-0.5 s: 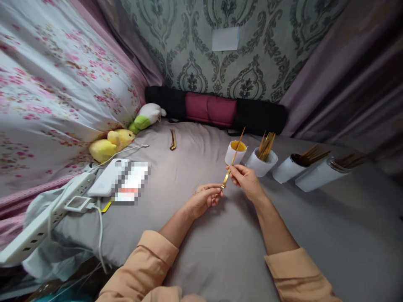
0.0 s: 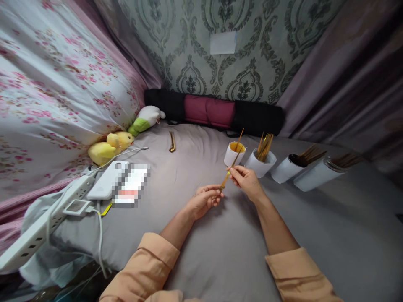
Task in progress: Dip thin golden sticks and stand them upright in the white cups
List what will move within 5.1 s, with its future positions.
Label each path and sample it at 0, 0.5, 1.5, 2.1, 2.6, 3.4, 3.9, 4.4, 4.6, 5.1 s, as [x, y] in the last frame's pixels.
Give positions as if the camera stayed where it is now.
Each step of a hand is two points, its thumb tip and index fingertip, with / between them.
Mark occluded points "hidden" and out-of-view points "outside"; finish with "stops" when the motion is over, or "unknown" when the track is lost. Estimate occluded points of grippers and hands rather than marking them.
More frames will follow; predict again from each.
thin golden fork: [229, 172] [234, 172] [236, 172] [236, 172] [253, 155] [263, 132] [252, 134] [245, 142] [243, 144] [241, 144]
left hand: [222, 193]/[223, 187] [224, 195]/[225, 191] [223, 195]/[224, 191] [221, 191]/[222, 188] [214, 185]/[218, 183] stops
right hand: [231, 169]/[227, 170] [238, 165]/[233, 167] [253, 150]/[249, 155] [256, 147]/[252, 153] [278, 129]/[273, 137] [291, 107]/[284, 115] [266, 115]/[261, 119] [253, 125]/[250, 128] [251, 127]/[247, 131] [248, 130]/[245, 133]

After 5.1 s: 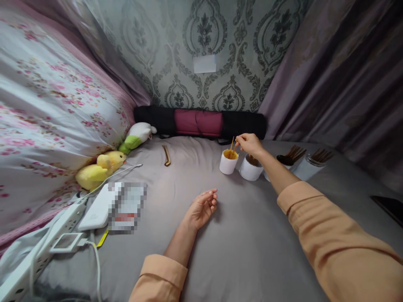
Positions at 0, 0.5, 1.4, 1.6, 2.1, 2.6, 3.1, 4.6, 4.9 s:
left hand: [213, 193]/[215, 190] [213, 192]/[215, 190] [213, 193]/[215, 191] [213, 192]/[215, 191] [212, 192]/[215, 191] [208, 194]/[209, 195] [161, 199]/[163, 198] [169, 161]/[167, 162] [169, 161]/[167, 163]
right hand: [237, 138]/[235, 141] [236, 138]/[233, 141] [238, 139]/[234, 141] [240, 138]/[236, 141] [226, 165]/[223, 171] [220, 179]/[219, 185] stops

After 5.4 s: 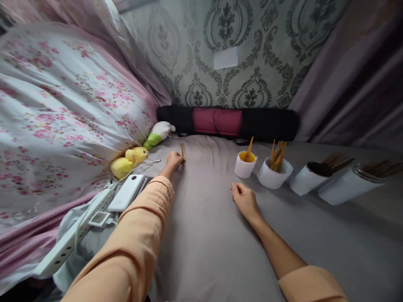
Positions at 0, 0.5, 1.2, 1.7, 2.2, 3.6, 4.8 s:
thin golden fork: [183, 154] [183, 154] [184, 154] [186, 157] [191, 162] [219, 172] [236, 183]
left hand: [184, 159]/[182, 160] [186, 156]/[184, 156] [188, 157]/[187, 156] [192, 161]/[192, 160] [198, 167]/[198, 166] [225, 195]/[230, 191] [226, 202]/[230, 198]

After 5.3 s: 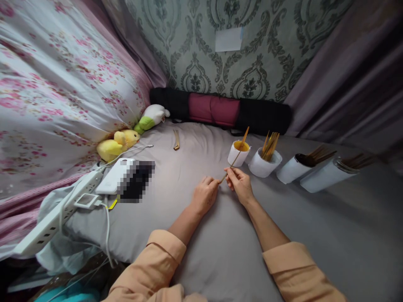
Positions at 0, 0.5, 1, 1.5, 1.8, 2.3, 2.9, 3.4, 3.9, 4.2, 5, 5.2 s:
thin golden fork: [230, 169] [231, 169] [231, 169] [232, 171] [233, 170] [233, 170] [236, 169] [238, 171] [238, 170] [238, 170] [248, 162] [255, 155]
left hand: [218, 186]/[221, 183] [218, 186]/[222, 184] [222, 190]/[224, 183] [224, 189]/[225, 183] [224, 189]/[226, 184] [225, 190]/[226, 186] [225, 191]/[225, 186] [225, 192]/[226, 187] [225, 192]/[226, 187] [224, 191]/[225, 187] [221, 186]/[223, 183] [219, 185]/[221, 182]
right hand: [229, 170]/[224, 171] [230, 170]/[225, 171] [233, 169]/[228, 171] [233, 170]/[228, 172] [232, 170]/[228, 173] [233, 170]/[228, 171] [244, 161]/[238, 163] [254, 151]/[248, 154] [255, 149]/[251, 153] [255, 148]/[252, 153] [271, 139]/[267, 145] [281, 130]/[277, 137]

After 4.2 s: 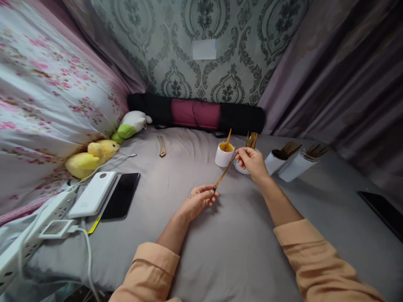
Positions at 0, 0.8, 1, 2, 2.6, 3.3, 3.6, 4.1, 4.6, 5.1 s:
thin golden fork: [225, 170] [234, 162] [239, 154] [245, 134] [238, 139] [230, 143] stops
left hand: [216, 192]/[216, 188] [211, 187]/[213, 184] stops
right hand: [239, 148]/[236, 153] [251, 139]/[248, 144] [259, 131]/[256, 136] [266, 113]/[261, 117] [248, 120]/[244, 124] [236, 129]/[233, 133] [235, 131]/[233, 134] [233, 131]/[230, 134] stops

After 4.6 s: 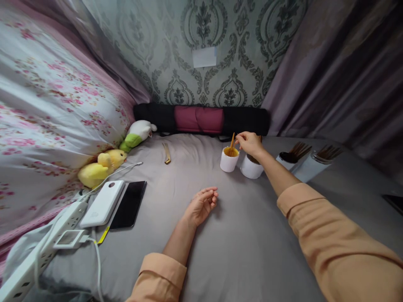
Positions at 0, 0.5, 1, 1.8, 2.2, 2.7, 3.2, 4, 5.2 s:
right hand: [237, 136]/[235, 139] [239, 138]/[236, 140] [242, 138]/[238, 140] [252, 139]/[247, 143] [245, 154]/[241, 158] [228, 174]/[224, 180] [226, 177]/[222, 185] stops

